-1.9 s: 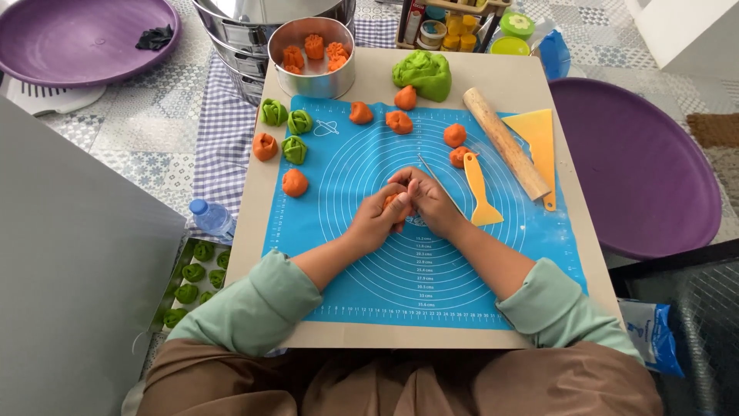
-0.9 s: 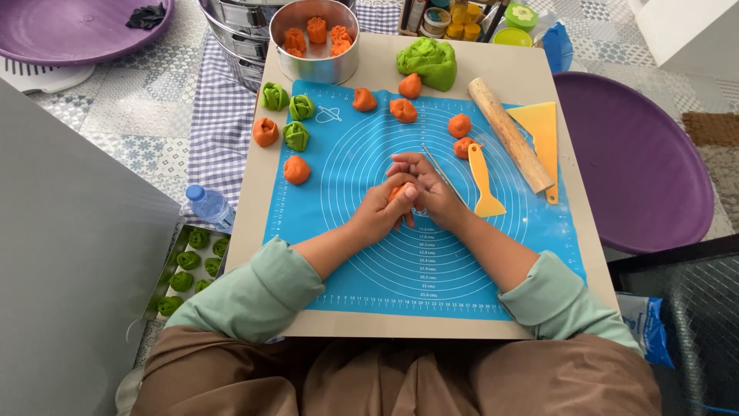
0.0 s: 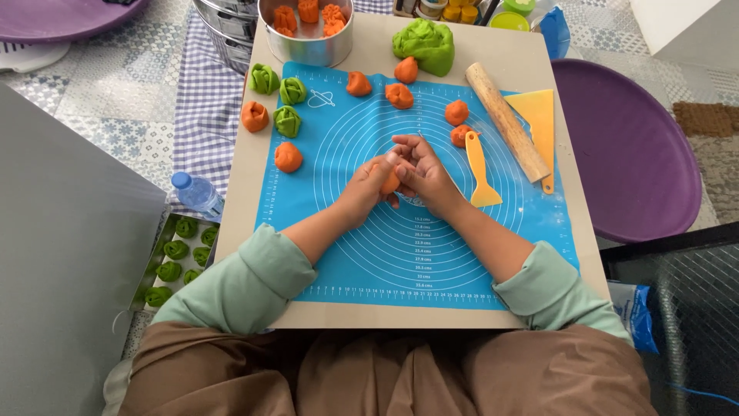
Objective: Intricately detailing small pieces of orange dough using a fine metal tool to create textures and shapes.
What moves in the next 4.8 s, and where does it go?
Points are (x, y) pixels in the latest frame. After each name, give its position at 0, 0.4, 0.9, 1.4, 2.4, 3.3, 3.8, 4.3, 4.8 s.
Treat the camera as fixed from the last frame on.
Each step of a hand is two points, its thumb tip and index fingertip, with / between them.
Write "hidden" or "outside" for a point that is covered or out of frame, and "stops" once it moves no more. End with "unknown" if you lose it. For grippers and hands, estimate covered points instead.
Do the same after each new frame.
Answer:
small orange dough piece: (390, 180) (391, 183) (380, 174) (373, 169) (409, 187) (409, 159) (410, 177) (428, 186) (396, 157)
left hand: (395, 155)/(412, 166) (400, 160)/(412, 175) (378, 152)/(393, 153) (356, 137)/(389, 150) (389, 171)/(396, 151) (407, 171)/(402, 146) (414, 184)/(410, 177) (427, 204)/(415, 181) (386, 152)/(391, 142)
right hand: (395, 169)/(393, 138) (401, 162)/(395, 138) (392, 169)/(390, 153) (380, 188)/(381, 167) (388, 179)/(400, 186) (412, 172)/(420, 151) (422, 173)/(412, 170) (460, 138)/(438, 174) (411, 150)/(409, 158)

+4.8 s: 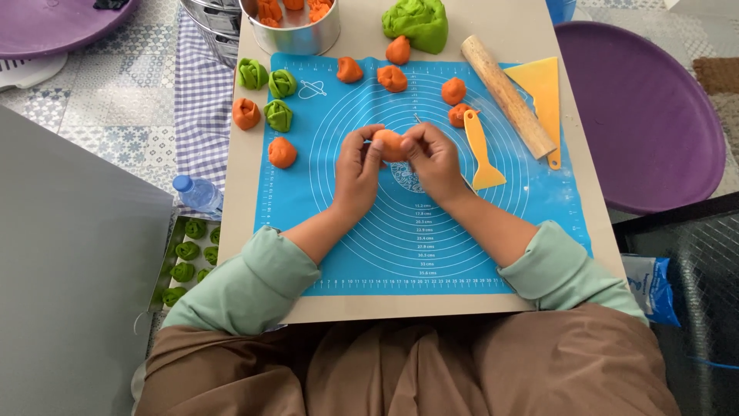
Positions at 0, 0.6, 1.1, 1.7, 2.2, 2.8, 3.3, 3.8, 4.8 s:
small orange dough piece: (389, 144) (368, 172) (378, 174) (366, 175) (373, 184) (373, 177) (381, 180) (371, 177) hidden
left hand: (379, 140)/(384, 130) (355, 121)/(369, 169) (378, 138)/(379, 158) (332, 129)/(371, 155) (353, 130)/(377, 176) (368, 128)/(375, 171) (384, 137)/(384, 164) (346, 126)/(373, 167) (379, 138)/(387, 166)
right hand: (404, 136)/(403, 144) (375, 173)/(381, 181) (371, 181)/(382, 183) (363, 197)/(380, 194) (362, 205)/(385, 196) (369, 186)/(383, 198) (369, 188)/(388, 192) (363, 194)/(382, 193) (373, 177)/(386, 198)

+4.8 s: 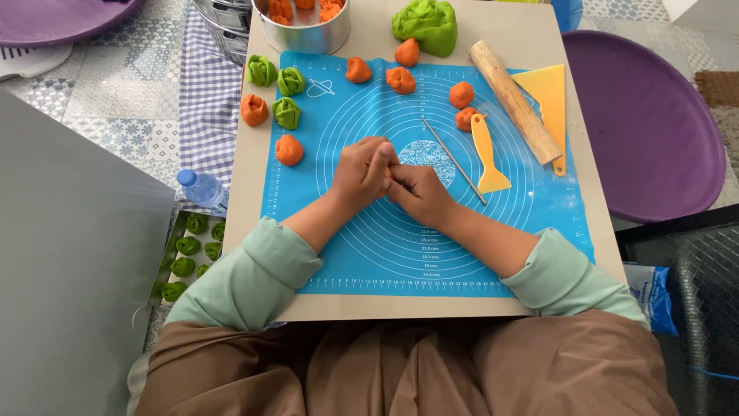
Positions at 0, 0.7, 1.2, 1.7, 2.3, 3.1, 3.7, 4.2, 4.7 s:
small orange dough piece: hidden (388, 178) (382, 176) (379, 184) (410, 163) (419, 176) (418, 175) (412, 176) (417, 184)
left hand: (388, 139)/(394, 167) (386, 139)/(393, 170) (369, 130)/(388, 159) (362, 127)/(385, 166) (413, 163)/(397, 176) (426, 185)/(401, 194) (424, 182)/(404, 188) (424, 183)/(404, 185) (431, 200)/(407, 194)
right hand: (380, 177)/(391, 199) (377, 185)/(393, 199) (371, 190)/(389, 193) (367, 204)/(387, 195) (430, 138)/(413, 160) (432, 138)/(420, 171) (443, 145)/(419, 159) (427, 137)/(421, 173) (426, 135)/(420, 174)

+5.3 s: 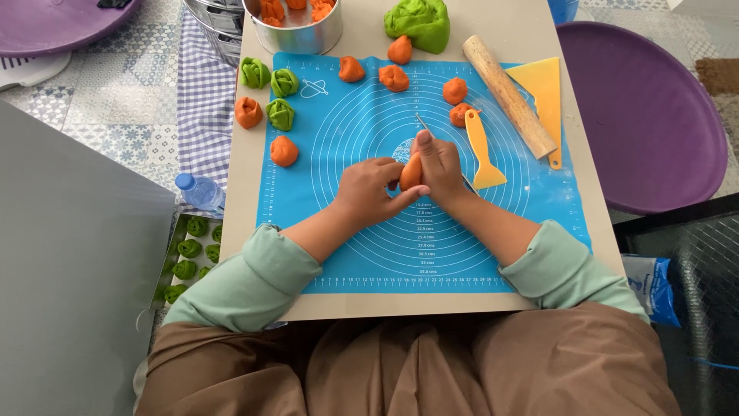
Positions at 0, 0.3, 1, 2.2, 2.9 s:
left hand: (423, 187)/(400, 188) (416, 179)/(399, 188) (415, 176)/(392, 192) (414, 177)/(395, 190) (410, 170)/(390, 187)
right hand: (426, 130)/(413, 168) (425, 137)/(409, 169) (442, 124)/(406, 156) (416, 131)/(411, 171) (433, 124)/(408, 160)

